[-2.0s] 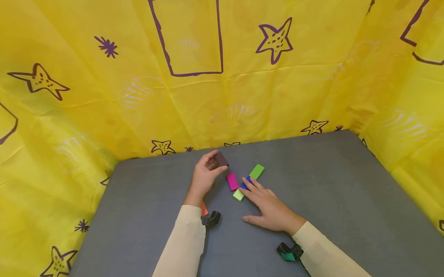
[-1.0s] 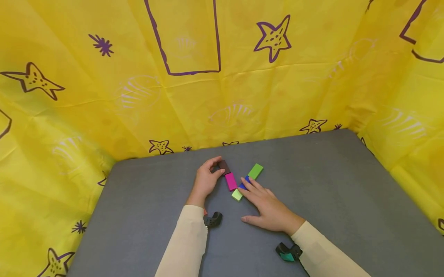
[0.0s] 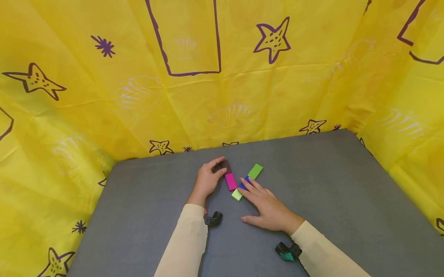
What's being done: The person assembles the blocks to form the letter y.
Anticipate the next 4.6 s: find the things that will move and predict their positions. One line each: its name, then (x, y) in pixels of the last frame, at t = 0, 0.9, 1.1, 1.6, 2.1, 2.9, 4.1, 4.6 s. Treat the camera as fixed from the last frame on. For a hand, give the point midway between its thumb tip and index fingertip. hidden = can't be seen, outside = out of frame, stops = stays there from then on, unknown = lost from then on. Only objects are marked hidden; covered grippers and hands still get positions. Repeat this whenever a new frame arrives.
green block: hidden (190, 215) (190, 215) (190, 215) (190, 215) (188, 215) (178, 207) (178, 206)
left hand: (222, 162) (174, 176) (169, 190) (170, 196) (173, 195) (190, 209) (175, 207) (175, 205)

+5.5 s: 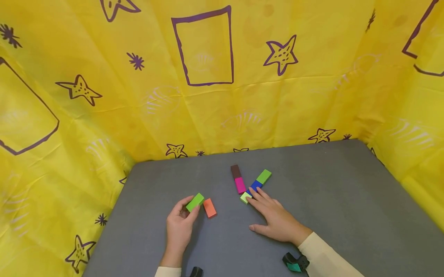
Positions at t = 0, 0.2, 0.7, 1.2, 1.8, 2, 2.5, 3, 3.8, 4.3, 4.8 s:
green block: (195, 202) (198, 202) (211, 202) (227, 205) (235, 207) stops
left hand: (193, 204) (197, 204) (211, 204) (227, 207) (235, 208) (232, 208) (228, 208) (230, 209) (230, 208) (215, 198) (199, 195)

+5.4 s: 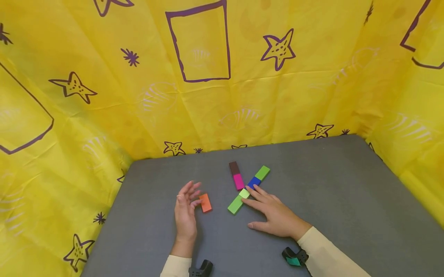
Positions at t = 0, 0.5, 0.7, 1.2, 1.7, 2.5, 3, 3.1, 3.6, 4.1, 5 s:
orange block: (205, 202) (205, 202) (205, 202) (201, 205) (199, 203) (199, 203) (197, 202) (197, 202) (201, 204) (207, 211) (219, 222)
left hand: (183, 190) (179, 189) (185, 191) (198, 195) (200, 199) (202, 200) (201, 199) (201, 199) (206, 202) (212, 210) (212, 218)

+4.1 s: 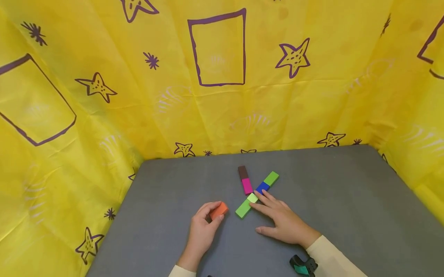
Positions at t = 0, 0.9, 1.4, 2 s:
orange block: (219, 211) (230, 223) stops
left hand: (221, 211) (221, 219) (223, 221) (225, 222)

